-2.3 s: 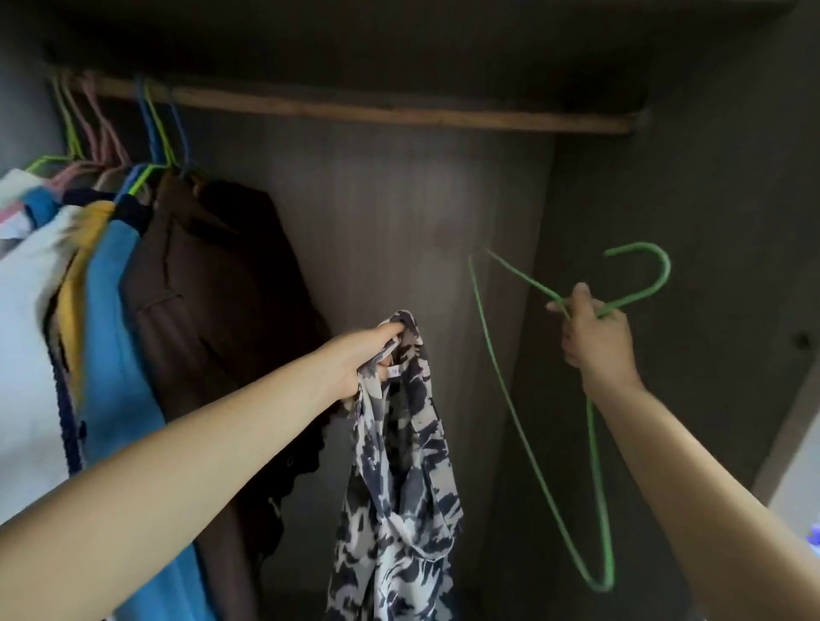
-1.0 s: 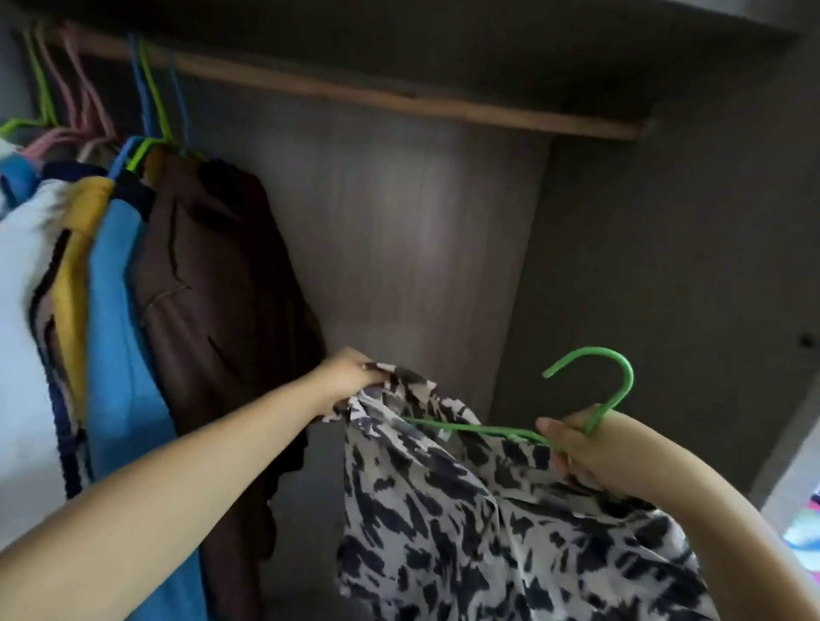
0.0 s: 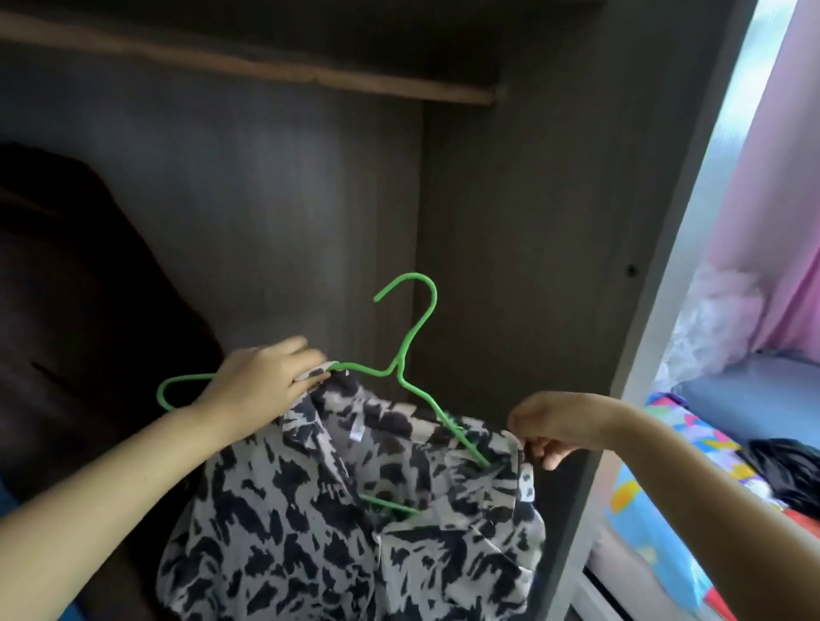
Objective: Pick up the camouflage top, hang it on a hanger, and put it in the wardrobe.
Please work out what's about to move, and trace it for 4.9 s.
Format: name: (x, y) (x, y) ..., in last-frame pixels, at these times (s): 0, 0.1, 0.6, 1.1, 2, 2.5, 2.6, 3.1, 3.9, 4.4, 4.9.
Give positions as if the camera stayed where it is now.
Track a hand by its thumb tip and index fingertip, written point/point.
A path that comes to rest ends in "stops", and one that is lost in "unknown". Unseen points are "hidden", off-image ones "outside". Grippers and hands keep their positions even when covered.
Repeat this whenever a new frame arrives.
black and white camouflage top: (359, 538) (351, 544) (350, 509) (350, 465) (314, 499) (344, 516) (350, 511) (324, 498) (306, 514) (334, 491) (306, 428)
green clothes hanger: (395, 374) (393, 397) (333, 343) (257, 272) (297, 308) (326, 333) (299, 323) (269, 297) (327, 327) (335, 322) (288, 242)
left hand: (324, 370)/(319, 369) (310, 391)/(306, 393) (273, 354)/(267, 355) (212, 309)/(217, 320) (233, 337)/(241, 333) (277, 367)/(286, 370) (244, 357)/(252, 365) (208, 334)/(217, 338) (250, 341)/(255, 336) (192, 353)/(217, 341) (292, 259)/(314, 286)
right hand: (514, 433)/(513, 448) (514, 423)/(515, 438) (467, 344)/(452, 333) (482, 385)/(471, 403) (407, 375)/(437, 370) (323, 373)/(326, 365) (326, 387)/(330, 350) (451, 392)/(461, 430) (359, 355)/(349, 329) (321, 325)/(347, 348) (277, 227)/(277, 234)

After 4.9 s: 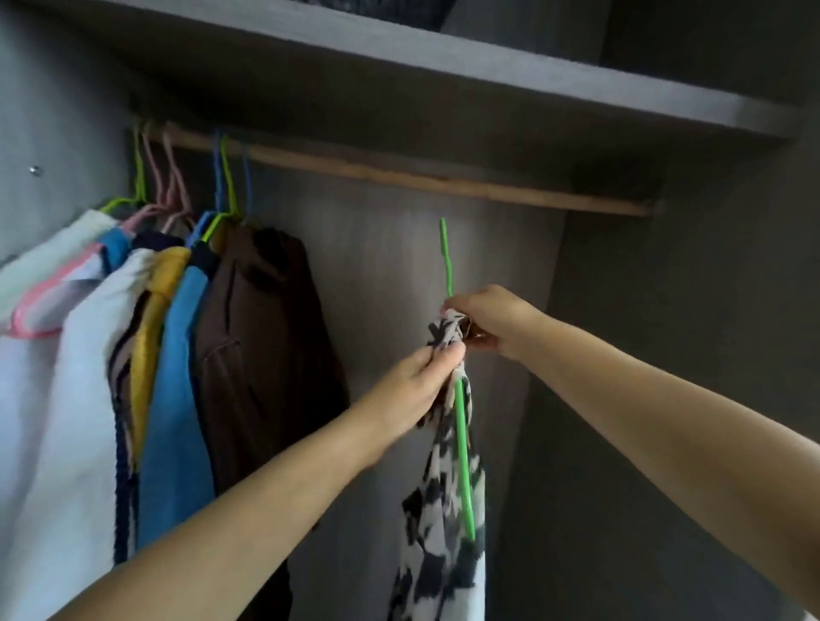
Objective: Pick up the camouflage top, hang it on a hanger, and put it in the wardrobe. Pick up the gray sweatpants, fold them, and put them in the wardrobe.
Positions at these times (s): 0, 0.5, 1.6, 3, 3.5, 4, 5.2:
black and white camouflage top: (442, 499) (343, 374) (310, 429) hidden hidden hidden hidden
green clothes hanger: (452, 327) (307, 224) (287, 232) hidden hidden hidden hidden
left hand: (462, 345)/(473, 369) (297, 260)/(288, 220) (341, 334)/(356, 305) unknown
right hand: (441, 311)/(442, 317) (275, 219)/(298, 222) (408, 332)/(408, 315) unknown

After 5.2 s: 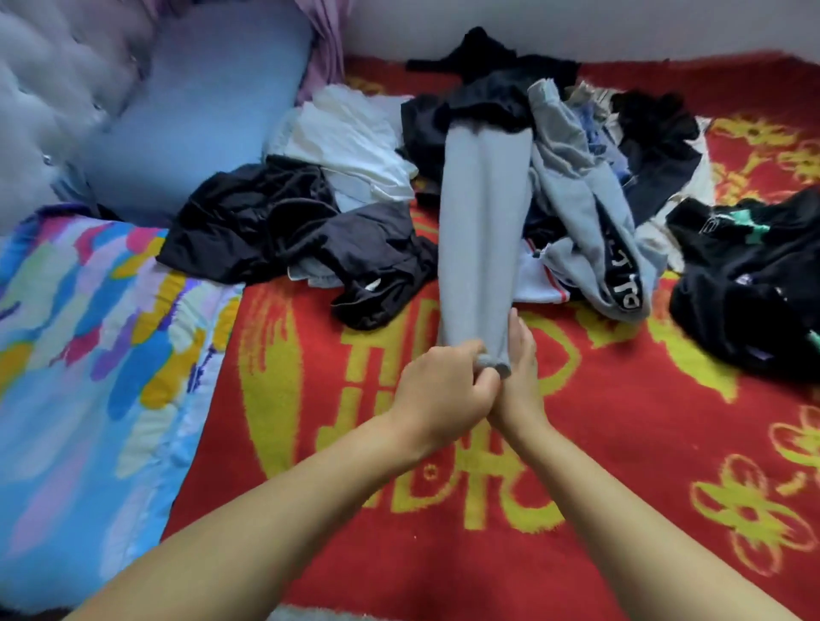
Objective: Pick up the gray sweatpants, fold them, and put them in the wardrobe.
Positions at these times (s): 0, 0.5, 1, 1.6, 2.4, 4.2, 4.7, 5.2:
gray sweatpants: (493, 224) (492, 300) (557, 422) (452, 425) (366, 397) (336, 414) (349, 437) (343, 428)
left hand: (509, 350)/(489, 376) (352, 267)/(379, 306) (328, 348)/(334, 324) (401, 467)/(418, 472) (126, 374)/(146, 377) (665, 279)/(636, 231) (540, 562)/(514, 539) (526, 528)/(503, 470)
right hand: (472, 374)/(509, 338) (529, 296)/(501, 316) (729, 491)/(703, 487) (479, 399)/(474, 405) (504, 435)/(536, 259) outside/(685, 496) (631, 538)/(614, 537) (519, 428)/(559, 435)

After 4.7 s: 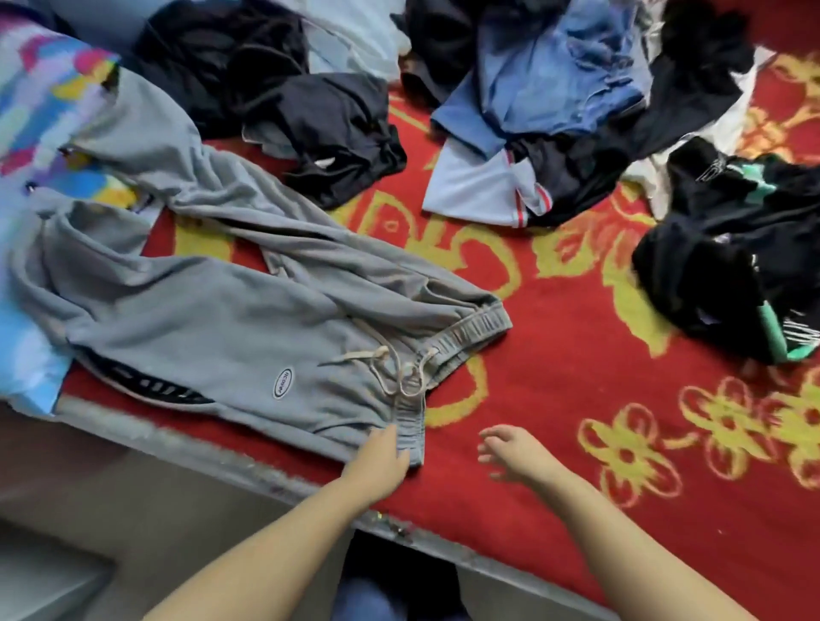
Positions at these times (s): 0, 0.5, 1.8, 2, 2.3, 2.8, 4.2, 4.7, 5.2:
gray sweatpants: (256, 301) (274, 299) (482, 425) (471, 412) (463, 399) (483, 381) (485, 412) (477, 377) (435, 438)
left hand: (407, 447)/(395, 427) (409, 421)/(405, 369) (317, 325)/(331, 304) (296, 318)/(310, 297) (287, 276)/(291, 271) (290, 198)/(296, 194) (356, 239)/(370, 230) (320, 214)/(308, 212) (215, 411)/(219, 402)
right hand: (493, 445)/(481, 442) (435, 337)/(477, 354) (491, 385)/(485, 368) (489, 372)/(495, 367) (494, 372)/(499, 362) (526, 297)/(523, 282) (517, 308)/(520, 285) (555, 307)/(563, 287) (450, 513)/(443, 497)

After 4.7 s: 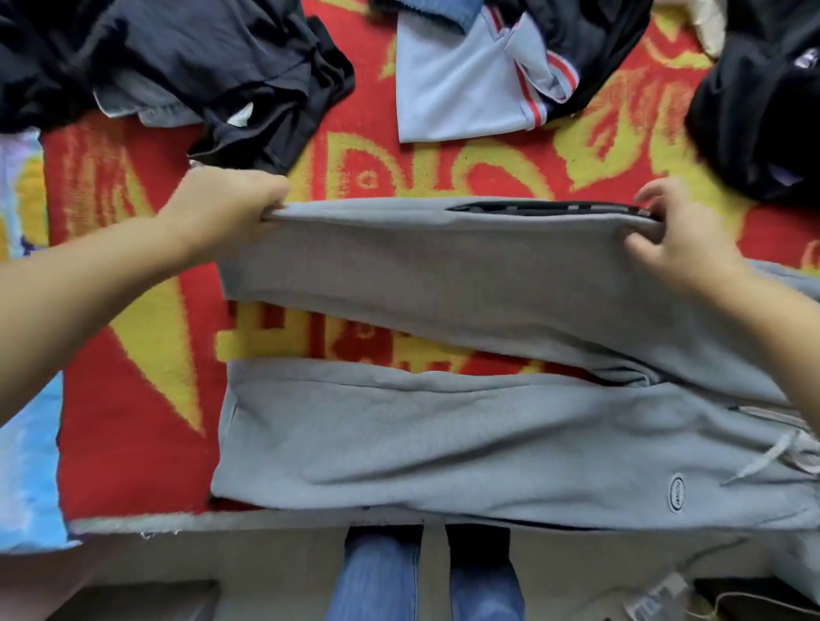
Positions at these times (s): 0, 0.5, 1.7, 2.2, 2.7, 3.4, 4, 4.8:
gray sweatpants: (564, 371) (513, 430) (569, 449) (643, 449) (648, 408) (636, 420) (620, 437) (607, 424)
left hand: (276, 214)/(257, 216) (253, 485)/(252, 472) (636, 524)/(633, 498) (708, 468)/(676, 419) (529, 484)/(532, 441) (341, 522)/(357, 475) (295, 512)/(302, 501) (288, 420)/(275, 429)
right hand: (626, 237)/(631, 206) (563, 515)/(544, 493) outside outside (688, 487)/(673, 460) (648, 524)/(628, 503) (493, 488)/(488, 486) (447, 505)/(416, 480)

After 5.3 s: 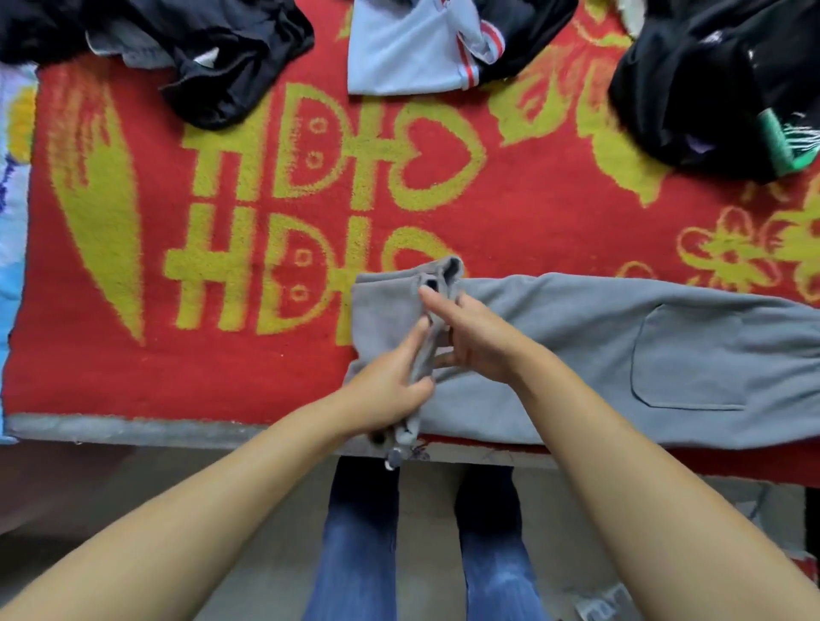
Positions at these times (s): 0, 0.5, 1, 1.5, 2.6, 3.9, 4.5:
gray sweatpants: (589, 359) (634, 364) (634, 361) (607, 354) (809, 389) (659, 373) (663, 365)
left hand: (430, 373)/(429, 307) (459, 388)/(433, 337) (444, 447)/(403, 382) (404, 478)/(416, 392) (731, 259)/(707, 258) (539, 326)/(523, 311) (522, 342)/(564, 344)
right hand: (411, 298)/(410, 295) (540, 353)/(576, 305) (491, 325)/(481, 299) (430, 298)/(426, 289) (705, 443)/(756, 419) (611, 478)/(643, 476) (594, 474)/(612, 408)

